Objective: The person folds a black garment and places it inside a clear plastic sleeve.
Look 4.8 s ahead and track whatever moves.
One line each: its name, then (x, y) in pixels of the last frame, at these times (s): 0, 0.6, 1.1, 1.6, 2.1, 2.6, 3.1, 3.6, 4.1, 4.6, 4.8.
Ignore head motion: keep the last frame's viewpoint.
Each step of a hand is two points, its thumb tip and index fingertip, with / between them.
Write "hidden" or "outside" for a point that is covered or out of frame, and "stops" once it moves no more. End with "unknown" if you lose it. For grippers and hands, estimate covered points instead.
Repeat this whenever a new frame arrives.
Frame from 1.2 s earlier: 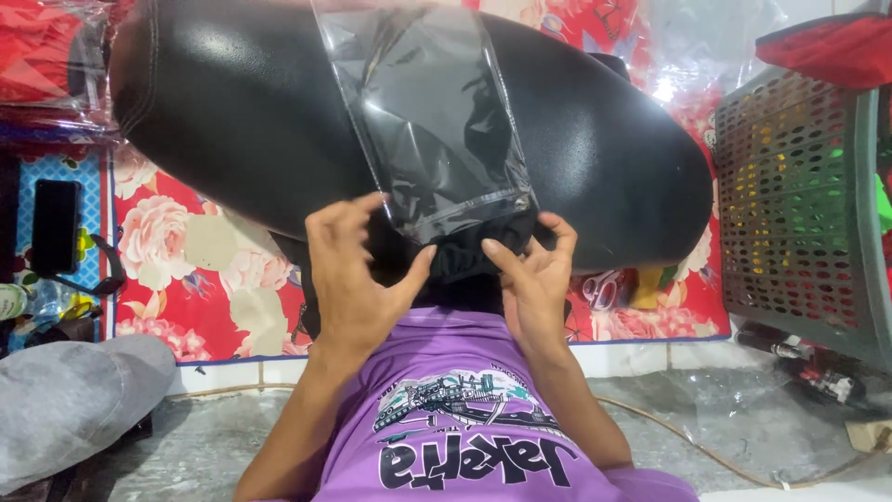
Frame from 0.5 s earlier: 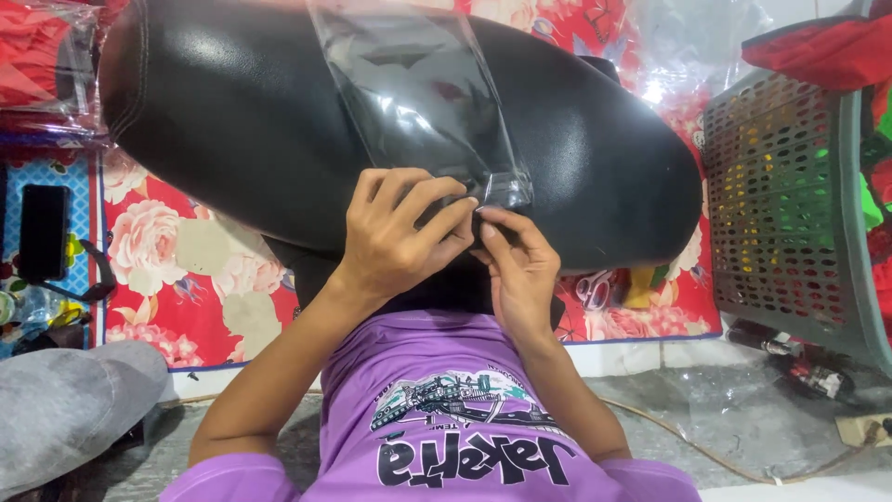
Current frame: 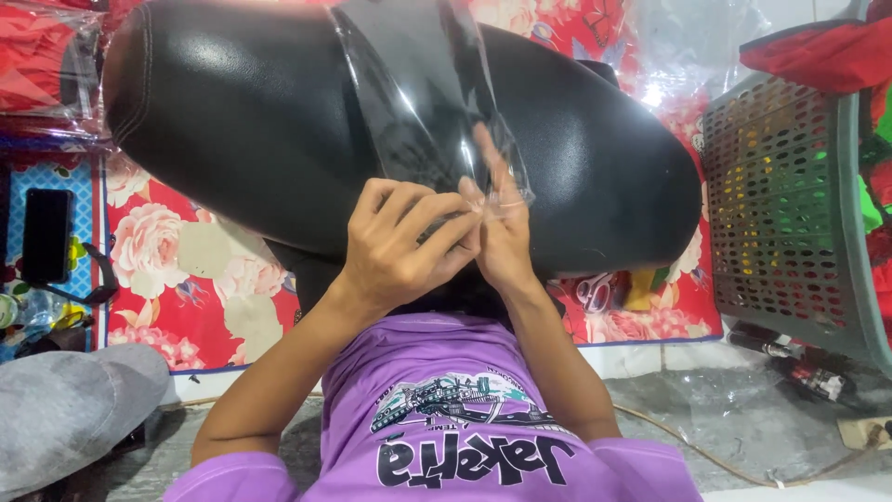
clear plastic sleeve: (429, 105) (461, 129) (430, 143) (421, 117) (425, 120) (424, 138) (414, 143) (411, 146) (421, 143) (422, 133) (432, 134)
folded black garment: (435, 125) (464, 136) (433, 143) (424, 121) (428, 124) (424, 138) (414, 143) (411, 146) (421, 143) (422, 133) (432, 134)
left hand: (461, 205)/(470, 214) (443, 225)/(442, 231) (443, 254)/(440, 262) (505, 167)/(509, 121) (516, 202)/(529, 134) (491, 210)/(508, 145) (484, 204)/(479, 166) (483, 205)/(488, 154) (482, 196)/(488, 151) (483, 247)/(496, 197) (467, 257)/(469, 222)
right hand: (465, 197)/(483, 133) (487, 210)/(522, 156) (485, 220)/(514, 185) (487, 231)/(510, 183) (497, 238)/(513, 204) (562, 240)/(561, 240) (409, 168)/(377, 108) (383, 126)/(347, 76) (373, 114)/(337, 68) (442, 42)/outside (443, 66)/(440, 13)

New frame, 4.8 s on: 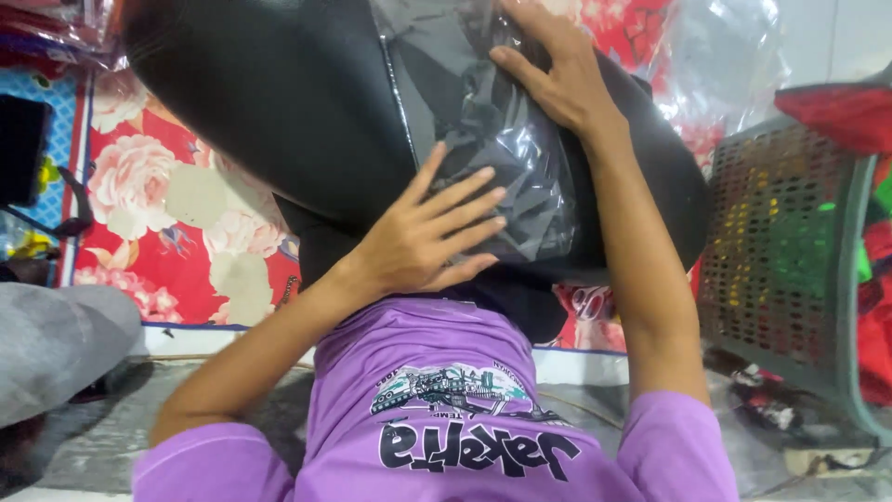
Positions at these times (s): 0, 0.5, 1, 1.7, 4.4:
clear plastic sleeve: (477, 125) (466, 140) (451, 124) (369, 132) outside
folded black garment: (477, 125) (468, 143) (451, 124) (374, 134) outside
left hand: (494, 255)/(503, 221) (446, 246)/(444, 239) (393, 213)/(384, 212) (305, 244)/(283, 181) outside
right hand: (497, 57)/(503, 3) (546, 16)/(536, 20) (541, 7)/outside (532, 10)/outside (540, 63)/(541, 42)

